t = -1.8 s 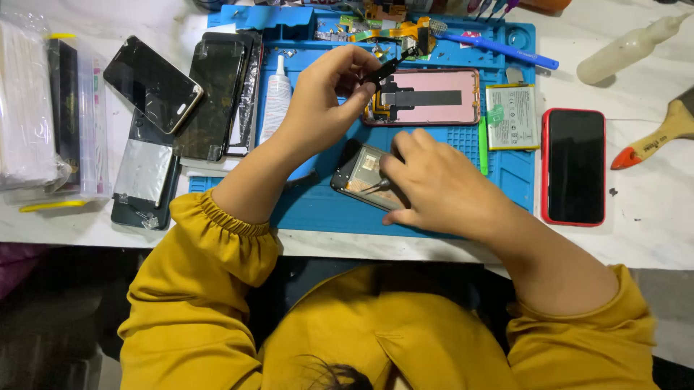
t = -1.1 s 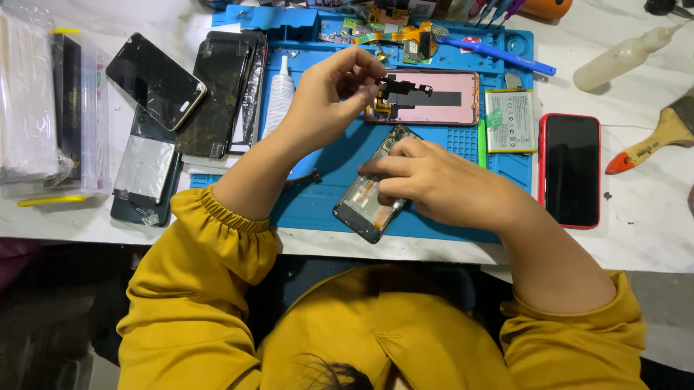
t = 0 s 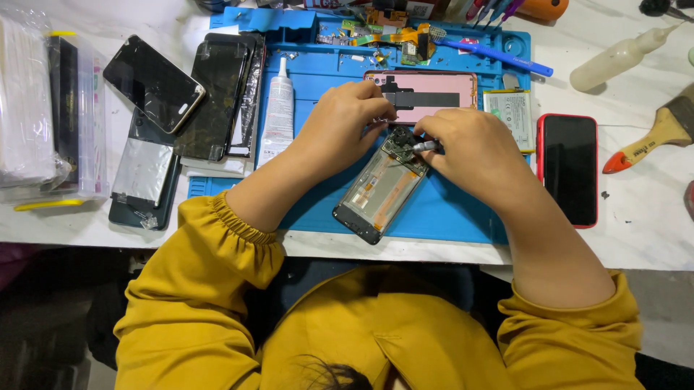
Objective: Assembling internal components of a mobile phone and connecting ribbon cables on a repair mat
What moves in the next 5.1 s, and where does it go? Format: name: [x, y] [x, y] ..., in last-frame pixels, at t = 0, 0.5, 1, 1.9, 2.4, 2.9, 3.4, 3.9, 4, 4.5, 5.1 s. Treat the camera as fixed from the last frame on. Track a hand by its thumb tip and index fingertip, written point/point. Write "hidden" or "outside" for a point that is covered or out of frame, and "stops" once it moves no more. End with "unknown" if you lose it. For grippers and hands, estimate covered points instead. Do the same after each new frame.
silver precision screwdriver: [427, 146] [420, 139] [421, 134] [436, 111] [440, 97] [444, 108] [439, 109] [428, 109] [426, 111] [426, 110] [432, 103]
left hand: [382, 123]/[385, 120] [385, 138]/[386, 137] [383, 140]/[386, 140] [383, 147]/[383, 145] [360, 103]/[367, 96] [371, 115]/[378, 108] [374, 117]/[376, 113] [382, 121]/[383, 111] [384, 124]/[384, 114] [384, 121]/[384, 116] [384, 114]/[380, 113]
right hand: [423, 152]/[430, 142] [422, 151]/[418, 137] [429, 145]/[424, 136] [416, 141]/[430, 127] [444, 107]/[434, 87] [467, 108]/[439, 103] [454, 107]/[440, 108] [461, 242]/[426, 168] [455, 231]/[421, 159] [441, 111]/[424, 105] [450, 105]/[433, 98]

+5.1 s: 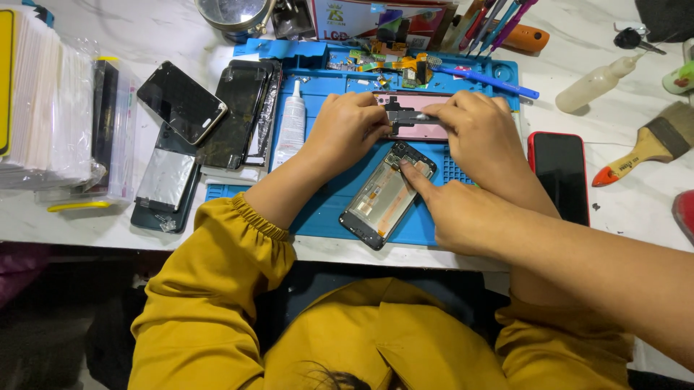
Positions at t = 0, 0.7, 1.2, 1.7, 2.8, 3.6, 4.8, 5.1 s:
silver precision screwdriver: [429, 117] [434, 139] [423, 145] [418, 145] [420, 142] [413, 143] [410, 147] [410, 148]
left hand: [386, 128]/[383, 128] [386, 158]/[385, 151] [387, 158]/[381, 144] [384, 158]/[381, 144] [382, 153]/[382, 144] stops
right hand: [446, 118]/[430, 113] [426, 159]/[440, 147] [420, 159]/[430, 149] [417, 157]/[432, 152] [418, 152]/[431, 147] [418, 154]/[416, 138] [418, 158]/[416, 143] [418, 156]/[415, 146]

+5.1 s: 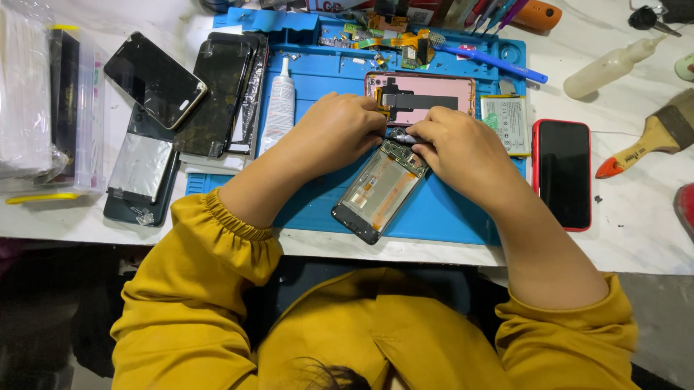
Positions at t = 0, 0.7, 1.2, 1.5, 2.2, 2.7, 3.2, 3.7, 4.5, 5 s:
silver precision screwdriver: [411, 139] [432, 128] [430, 132] [437, 124] [512, 73] [467, 75] [448, 80] [446, 82] [448, 88] [450, 89]
left hand: [377, 140]/[379, 134] [380, 135]/[381, 129] [388, 146]/[398, 142] [391, 148]/[398, 144] [385, 128]/[390, 121] [381, 126]/[380, 119] [380, 123]/[378, 118] [380, 125]/[378, 119] [385, 130]/[397, 118] [392, 138]/[394, 130]
right hand: [420, 148]/[416, 137] [437, 138]/[431, 127] [427, 149]/[436, 147] [429, 138]/[430, 138] [488, 72]/[496, 58] [447, 81]/[484, 47] [433, 95]/[463, 42] [430, 101]/[457, 42] [427, 105]/[481, 48] [428, 106]/[481, 48]

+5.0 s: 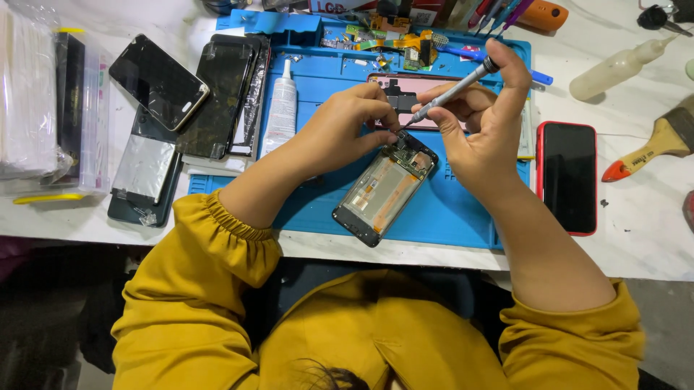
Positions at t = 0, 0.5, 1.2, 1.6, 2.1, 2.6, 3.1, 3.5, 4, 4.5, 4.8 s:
silver precision screwdriver: [452, 92] [460, 92] [458, 95] [458, 98] [452, 102] [445, 106] [453, 102] [436, 98] [432, 100] [426, 102] [421, 101]
left hand: [395, 140]/[396, 132] [399, 134]/[397, 129] [400, 135]/[396, 130] [400, 135]/[394, 132] [399, 135]/[392, 132] [399, 135]/[391, 133] [406, 131]/[404, 126] [383, 131]/[397, 131] [391, 141]/[403, 137] [381, 136]/[392, 132] [374, 120]/[381, 114]
right hand: [430, 108]/[483, 51] [435, 106]/[501, 50] [434, 108]/[497, 55] [433, 110]/[498, 62] [428, 116]/[490, 64] [423, 121]/[477, 74] [431, 112]/[495, 61] [420, 114]/[450, 62] [418, 119]/[438, 62] [419, 114]/[427, 69] [416, 111]/[424, 66]

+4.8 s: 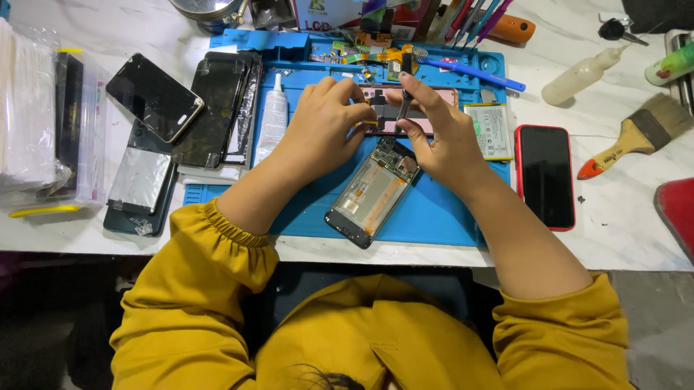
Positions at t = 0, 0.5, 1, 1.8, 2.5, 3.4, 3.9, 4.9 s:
right hand: [400, 118]/[404, 76] [405, 120]/[404, 91] [394, 123]/[405, 102] [400, 123]/[407, 106] [403, 118]/[425, 93] [398, 116]/[416, 96] [395, 119]/[412, 107] [406, 113]/[431, 99]

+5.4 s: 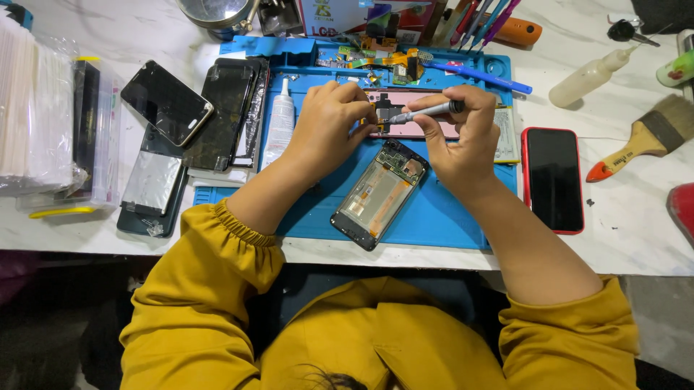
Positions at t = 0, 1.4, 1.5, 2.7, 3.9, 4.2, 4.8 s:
silver precision screwdriver: [424, 113] [436, 115] [435, 115] [432, 116] [418, 116] [411, 119] [407, 121]
left hand: [374, 127]/[370, 125] [382, 124]/[383, 123] [384, 126]/[385, 123] [382, 128]/[379, 125] [375, 144]/[377, 143] stops
right hand: [418, 112]/[446, 94] [430, 117]/[463, 97] [429, 118]/[461, 98] [426, 119]/[458, 97] [413, 113]/[424, 88] [409, 118]/[413, 93] [405, 120]/[406, 91]

